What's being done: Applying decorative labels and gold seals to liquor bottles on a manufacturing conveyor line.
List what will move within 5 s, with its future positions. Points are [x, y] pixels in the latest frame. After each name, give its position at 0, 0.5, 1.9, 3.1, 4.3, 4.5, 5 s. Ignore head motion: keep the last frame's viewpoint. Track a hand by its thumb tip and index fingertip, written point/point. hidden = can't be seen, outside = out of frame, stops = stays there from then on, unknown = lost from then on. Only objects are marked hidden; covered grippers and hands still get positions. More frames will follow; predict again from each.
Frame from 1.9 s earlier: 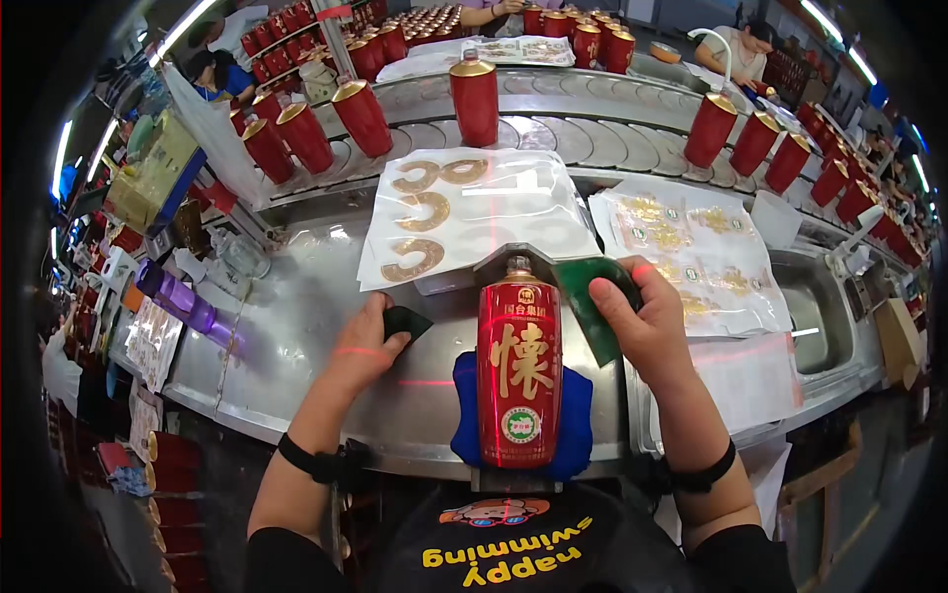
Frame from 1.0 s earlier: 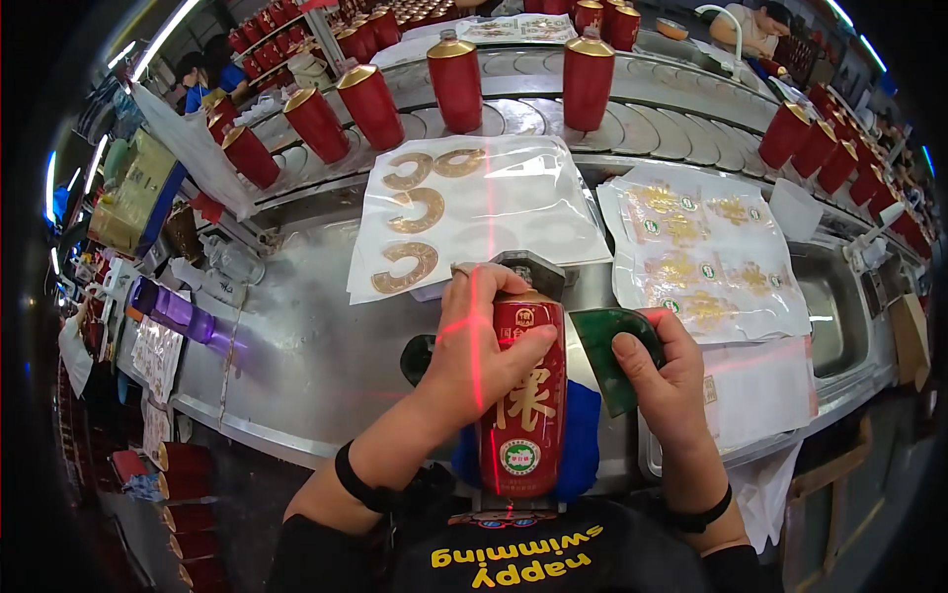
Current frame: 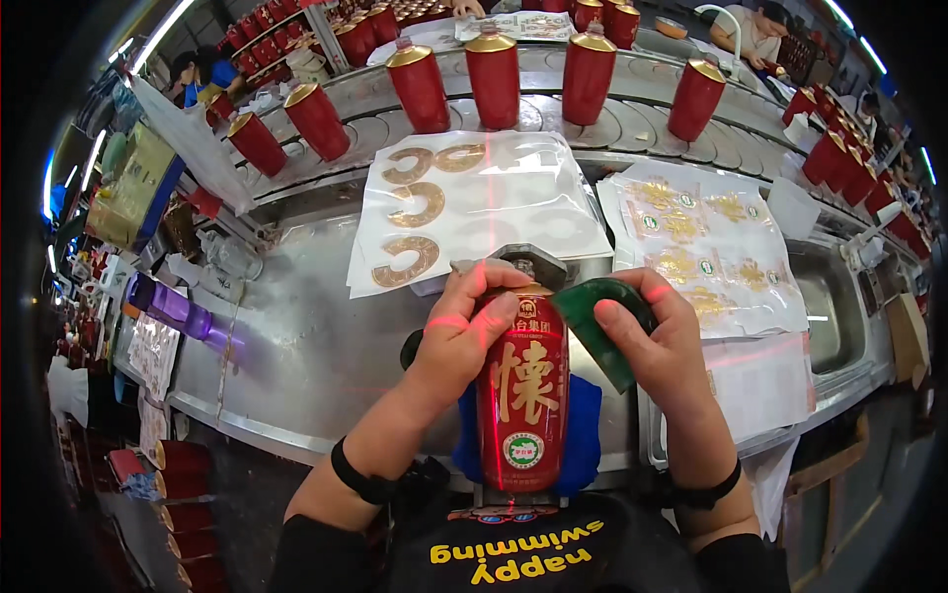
red liquor bottle: [523, 385] [521, 385] [523, 387] [523, 387] [523, 387] [524, 390] [521, 427]
green plastic scraper: [412, 350] [412, 350] [436, 349] [475, 439] hidden hidden hidden
green plastic scraper: [601, 326] [584, 333] [508, 447] [580, 409] [604, 385] [612, 378] [633, 386]
gold character label decal: [526, 381] [526, 381] [526, 381] [526, 381] [526, 381] [527, 385] [520, 447]
left hand: [517, 307]/[520, 284] [502, 317]/[521, 276] [427, 361]/[405, 324] [474, 433]/[465, 394] [458, 291]/[485, 283] [475, 271]/[537, 289] [477, 313]/[543, 308]
right hand: [598, 310]/[599, 293] [582, 316]/[585, 303] [521, 442]/[512, 424] [573, 406]/[585, 375] [599, 388]/[605, 352] [611, 376]/[617, 341] [630, 382]/[638, 338]

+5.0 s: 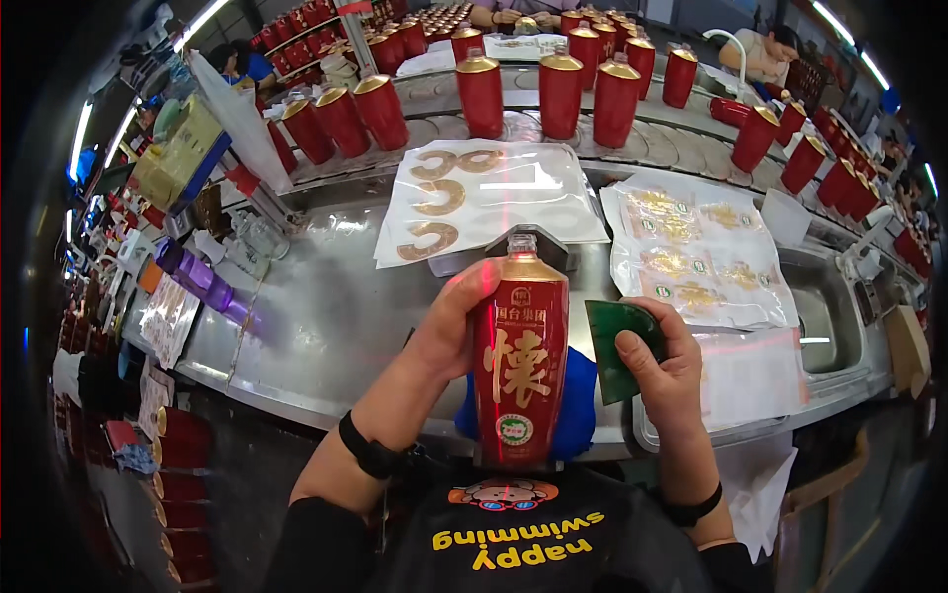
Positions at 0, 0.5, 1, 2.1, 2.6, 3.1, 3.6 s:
green plastic scraper: [621, 344] [619, 352] [616, 355] [599, 338] [589, 339] [596, 344] [620, 343]
gold character label decal: [518, 366] [513, 381] [519, 370] [520, 333] [522, 333] [529, 331] [530, 345]
left hand: [488, 265]/[543, 275] [485, 277]/[536, 268] [496, 269]/[546, 281] [499, 287]/[514, 249] [511, 291]/[516, 258] [516, 286]/[504, 284] [487, 310]/[493, 311]
right hand: [618, 338]/[625, 303] [620, 343]/[624, 306] [615, 347]/[620, 313] [598, 324]/[602, 300] [584, 328]/[589, 306] [590, 333]/[595, 306] [623, 331]/[627, 305]

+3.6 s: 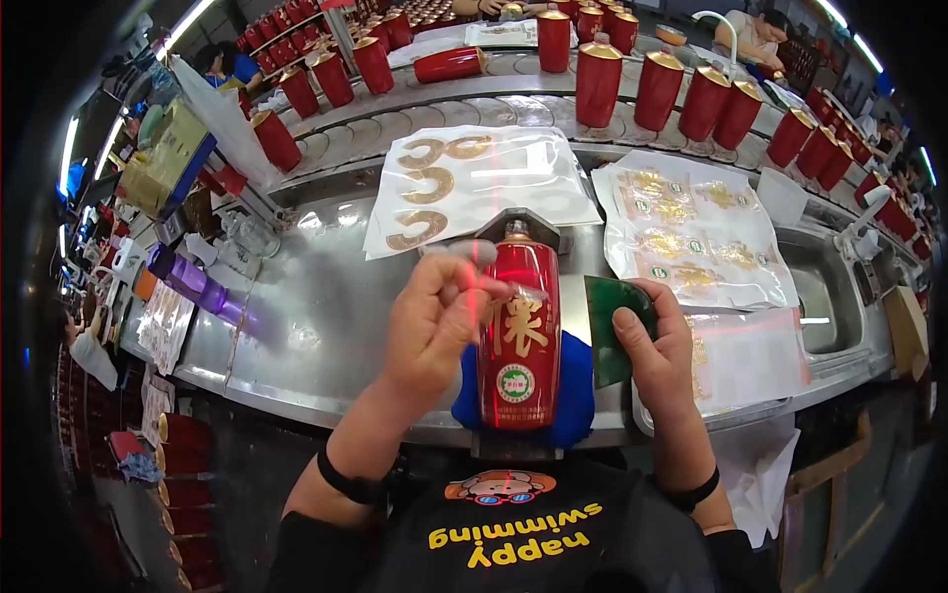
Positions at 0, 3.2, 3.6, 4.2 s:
gold character label decal: [721, 196] [721, 196] [709, 187] [688, 175]
right hand: [618, 312]/[621, 285] [750, 212]/[732, 201] [707, 188]/[710, 172] [713, 173]/[714, 169]

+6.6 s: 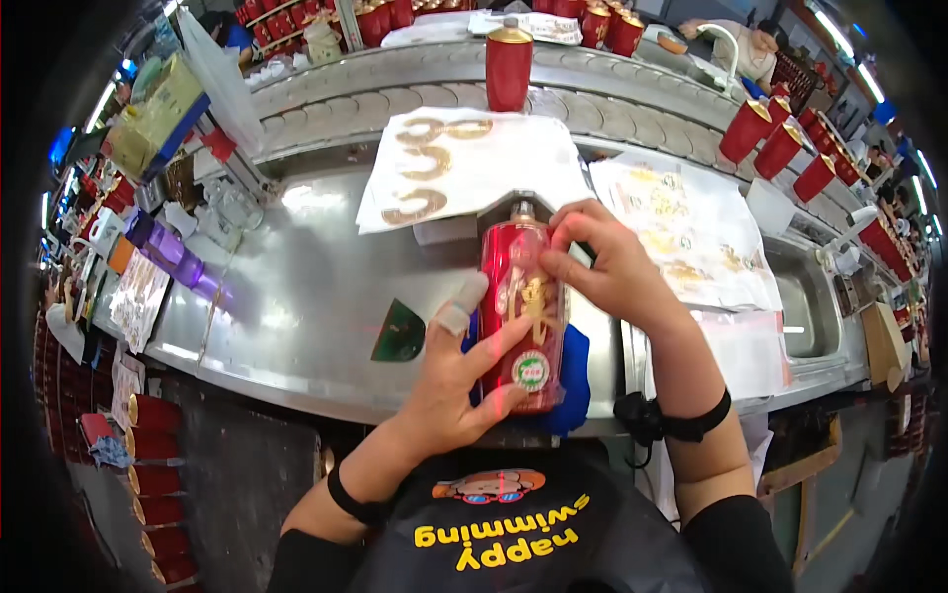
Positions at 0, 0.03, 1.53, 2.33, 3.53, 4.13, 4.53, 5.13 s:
green plastic scraper: hidden hidden hidden hidden [575, 342] [575, 342] [575, 342] [571, 254]
left hand: [522, 389]/[529, 324] [521, 391]/[527, 325] [528, 351]/[519, 268] unknown
right hand: [549, 259]/[561, 249] [550, 260]/[561, 249] [546, 328]/[542, 255] unknown

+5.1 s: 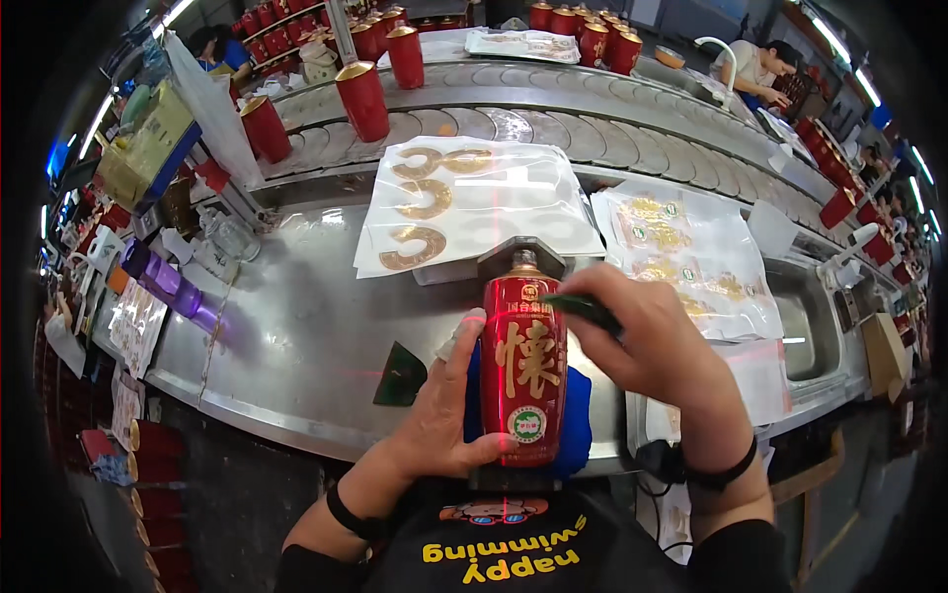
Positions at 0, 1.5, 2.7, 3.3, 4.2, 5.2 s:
green plastic scraper: [400, 377] [412, 376] [489, 413] [463, 381] [483, 327] [458, 348]
green plastic scraper: [582, 310] [545, 420] [569, 416] [593, 383] [549, 304] [592, 347]
left hand: [512, 443]/[474, 322] [425, 402]/[407, 352] [495, 422]/[488, 392] [470, 378]/[469, 356] [480, 324]/[485, 308] [478, 367]/[421, 318]
right hand: [568, 328]/[568, 294] [549, 440]/[537, 420] [564, 419]/[577, 385] [585, 381]/[597, 354] [554, 276]/[551, 245] [571, 352]/[566, 330]

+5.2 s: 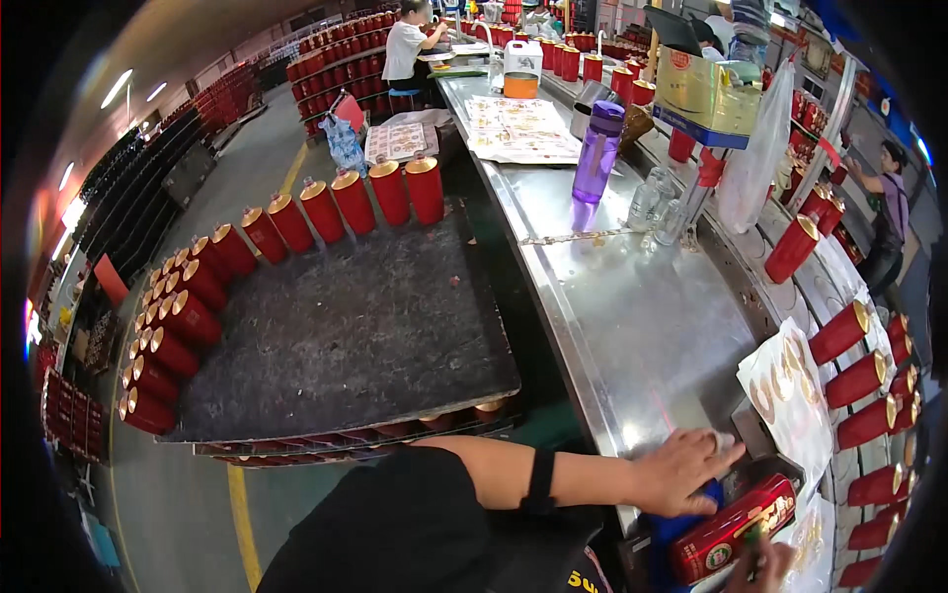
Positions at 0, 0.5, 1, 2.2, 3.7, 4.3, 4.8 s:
green plastic scraper: [755, 553] [750, 580] [721, 591] outside [705, 564] [693, 557] outside
gold character label decal: [748, 528] [748, 542] [754, 546] [756, 535] [755, 528] [755, 539] [745, 552]
left hand: [713, 495]/[728, 436] [672, 578]/[733, 514] [661, 570]/[728, 516] [657, 572]/[718, 506] [658, 548]/[717, 497] [663, 554]/[719, 506] [662, 559]/[720, 506]
right hand: [750, 543]/[767, 532] [748, 576]/[758, 565] outside/[726, 583] outside [692, 576]/[711, 569] [681, 580]/[697, 572] outside

